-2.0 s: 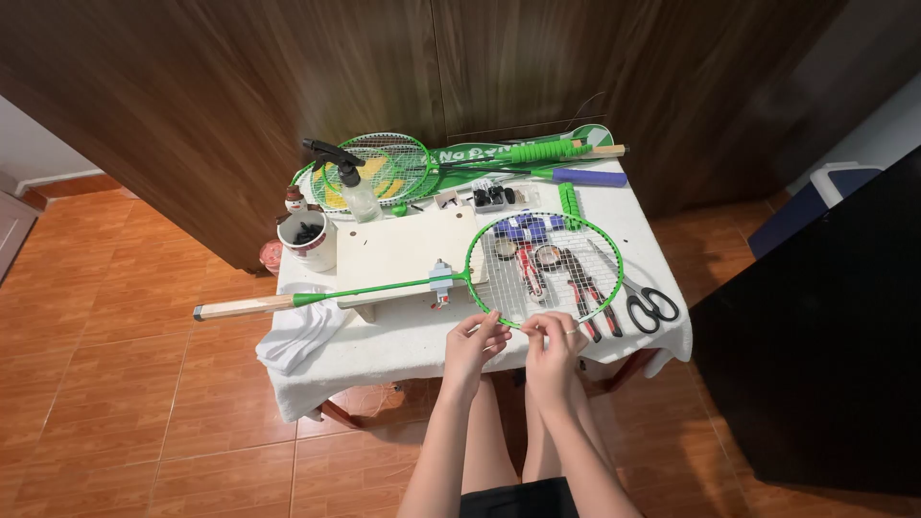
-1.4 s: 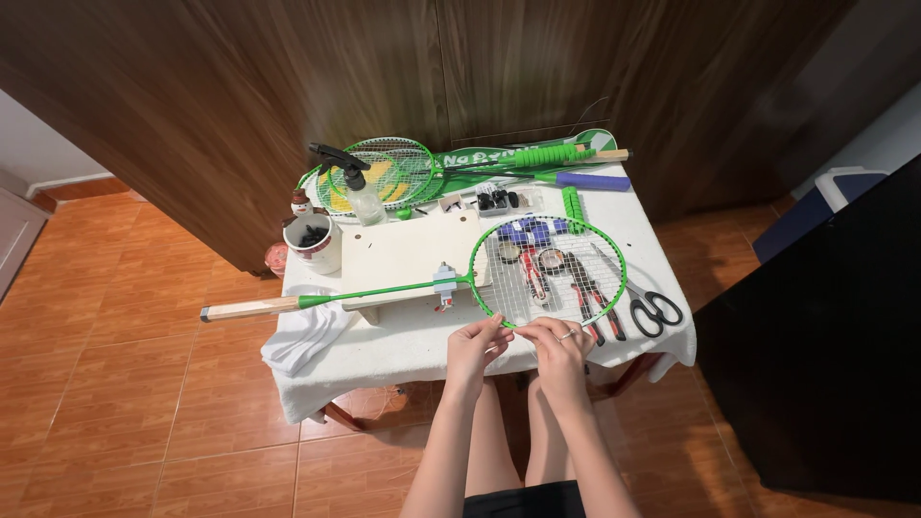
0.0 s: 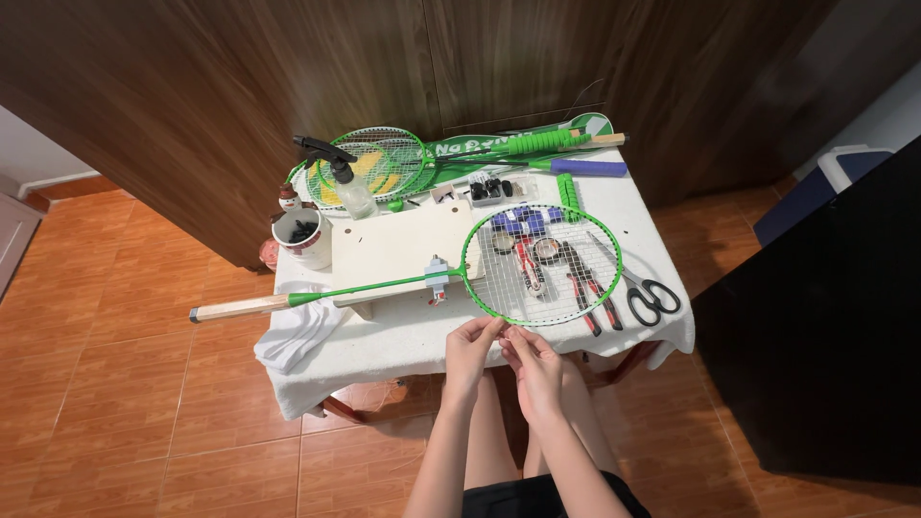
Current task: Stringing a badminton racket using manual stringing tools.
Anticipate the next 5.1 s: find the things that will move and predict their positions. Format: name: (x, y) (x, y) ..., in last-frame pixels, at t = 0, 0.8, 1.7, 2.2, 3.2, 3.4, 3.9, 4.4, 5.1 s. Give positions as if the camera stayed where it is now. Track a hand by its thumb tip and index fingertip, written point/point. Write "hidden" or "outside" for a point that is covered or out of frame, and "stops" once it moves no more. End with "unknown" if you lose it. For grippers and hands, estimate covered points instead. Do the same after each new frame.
left hand: (498, 321)/(505, 321) (503, 324)/(507, 323) (506, 318)/(511, 325) (506, 320)/(513, 326) (507, 319)/(515, 326) (508, 321)/(521, 328) (519, 324)/(522, 325) stops
right hand: (518, 335)/(512, 328) (519, 337)/(515, 329) (523, 331)/(518, 325) (523, 325)/(540, 310) (538, 334)/(540, 336) (536, 340)/(534, 340) (532, 334)/(528, 334) (544, 333)/(534, 331) (532, 332)/(526, 331)

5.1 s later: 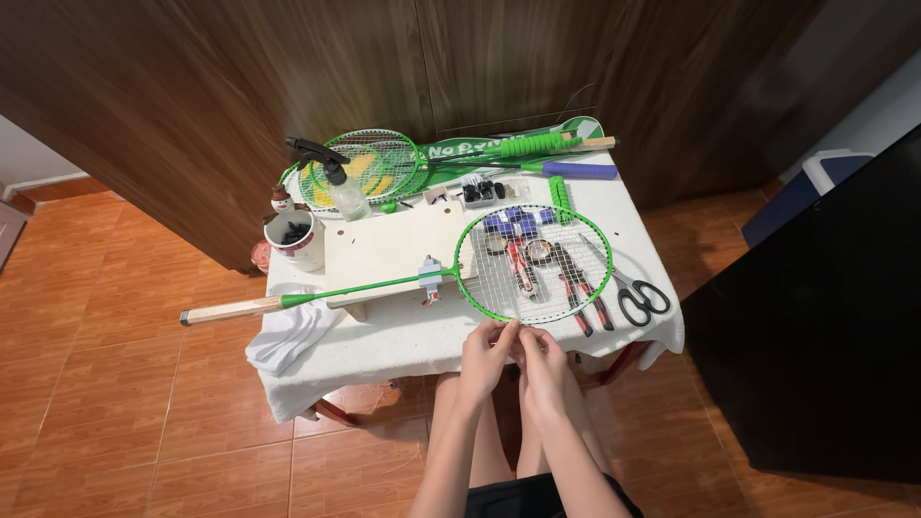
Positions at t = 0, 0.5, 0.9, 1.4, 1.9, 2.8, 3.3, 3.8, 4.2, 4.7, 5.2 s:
right hand: (525, 331)/(520, 330) (519, 329)/(515, 334) (522, 330)/(519, 331) (529, 330)/(517, 325) (527, 326)/(520, 328) (528, 330)/(519, 324) (522, 331)/(519, 329) (523, 331)/(523, 330) (526, 333)/(523, 330) (525, 341)/(540, 332) (569, 326)/(571, 324)

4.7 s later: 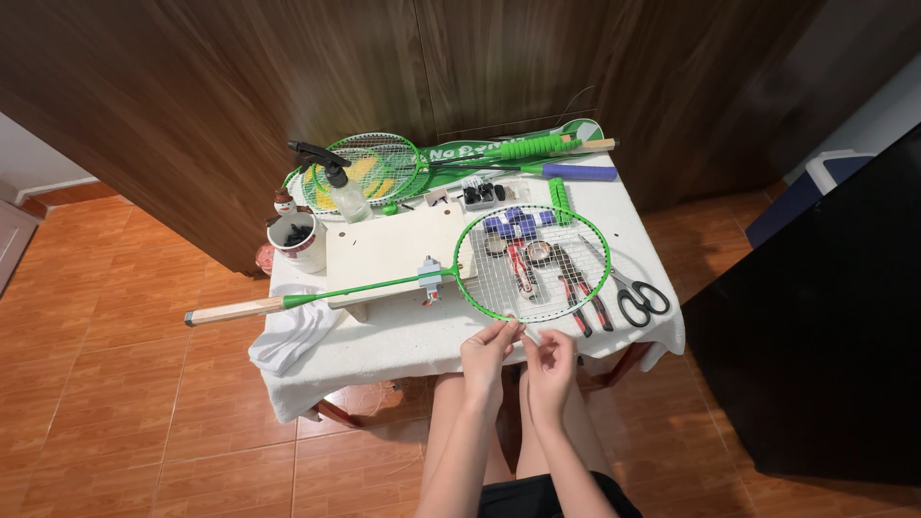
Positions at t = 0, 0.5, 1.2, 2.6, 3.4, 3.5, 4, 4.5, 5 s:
black-handled scissors: (626, 283) (626, 283) (626, 283) (676, 297) (600, 323) (596, 322) (593, 325) (687, 286) (640, 278)
left hand: (513, 324)/(517, 321) (511, 324)/(514, 320) (515, 324)/(522, 327) (513, 352)/(515, 346) (506, 380)/(509, 377) (506, 381)/(511, 379) (504, 381)/(508, 377) (528, 341)/(530, 340) (536, 340)/(539, 334)
right hand: (525, 341)/(540, 333) (570, 326)/(571, 324) (529, 333)/(530, 332) (690, 325)/(699, 314) (623, 356)/(650, 328) (621, 354)/(644, 329) (622, 355)/(640, 330) (693, 327)/(716, 325) (642, 295)/(659, 285)

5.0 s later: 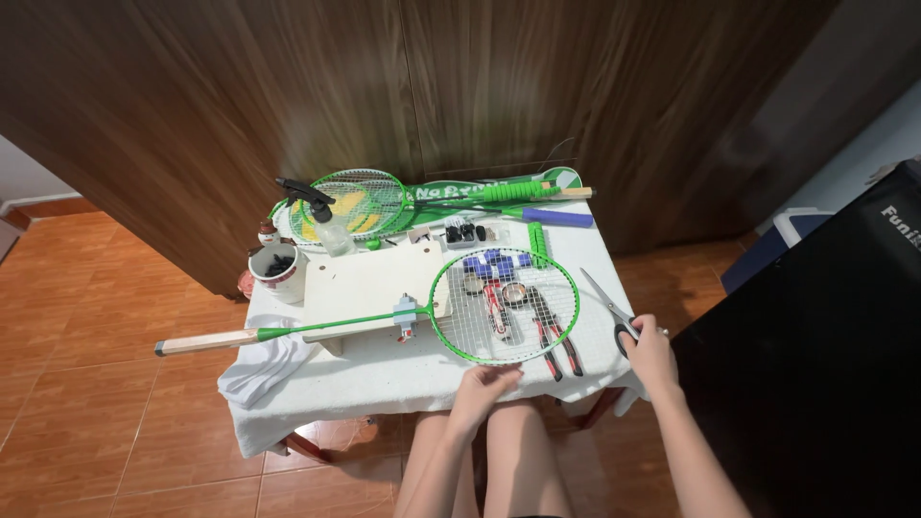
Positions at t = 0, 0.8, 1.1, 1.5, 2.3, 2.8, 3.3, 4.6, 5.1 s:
left hand: (516, 375)/(519, 369) (404, 375)/(398, 359) (381, 324)/(382, 291) (378, 320)/(389, 301) (379, 324)/(389, 306) (375, 324)/(391, 303) (377, 323)/(389, 305) (404, 330)/(387, 321) (397, 320)/(387, 320)
right hand: (621, 333)/(637, 323) (439, 364)/(462, 338) (393, 329)/(416, 309) (397, 330)/(412, 313) (396, 332)/(430, 306) (397, 333)/(429, 310) (402, 339)/(431, 316) (441, 334)/(458, 322) (426, 358)/(424, 339)

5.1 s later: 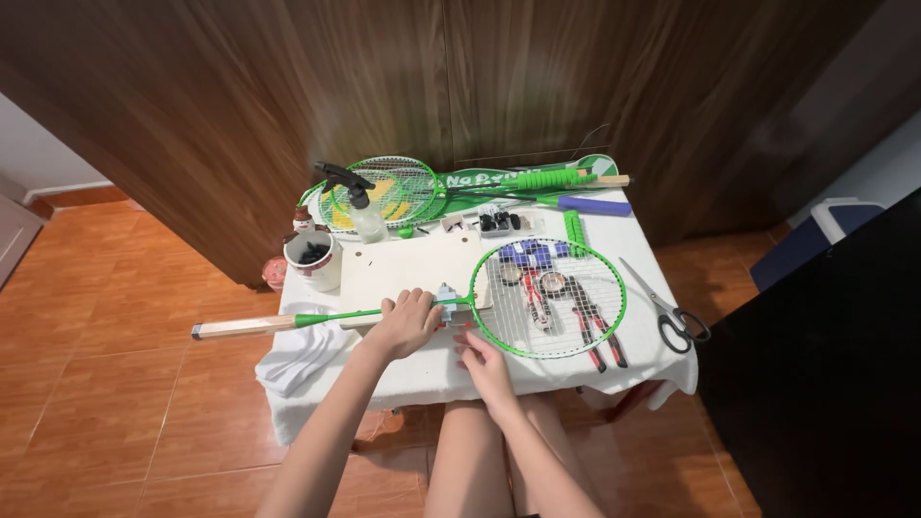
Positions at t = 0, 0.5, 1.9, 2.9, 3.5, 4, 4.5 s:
green badminton racket with bare wooden handle: (472, 299) (473, 302) (475, 295) (490, 249) (496, 318) (498, 336) (518, 366)
left hand: (439, 310)/(428, 310) (436, 309)/(431, 312) (439, 306)/(434, 308) (486, 307)/(493, 307) (500, 326)/(509, 300) (499, 339)/(513, 345) (469, 361)/(480, 311)
right hand: (465, 349)/(463, 330) (420, 368)/(430, 332) (420, 334)/(455, 310) unknown

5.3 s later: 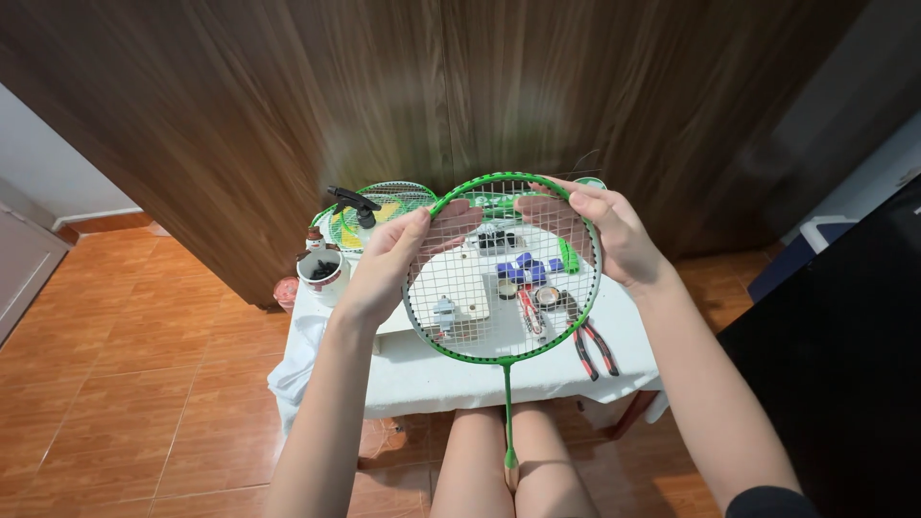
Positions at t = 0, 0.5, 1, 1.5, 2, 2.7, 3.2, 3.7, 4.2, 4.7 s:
right hand: (575, 197)/(535, 184) (574, 202)/(534, 187) (574, 202)/(531, 183) (571, 207)/(535, 175) (569, 203)/(532, 172) (568, 204)/(531, 168) stops

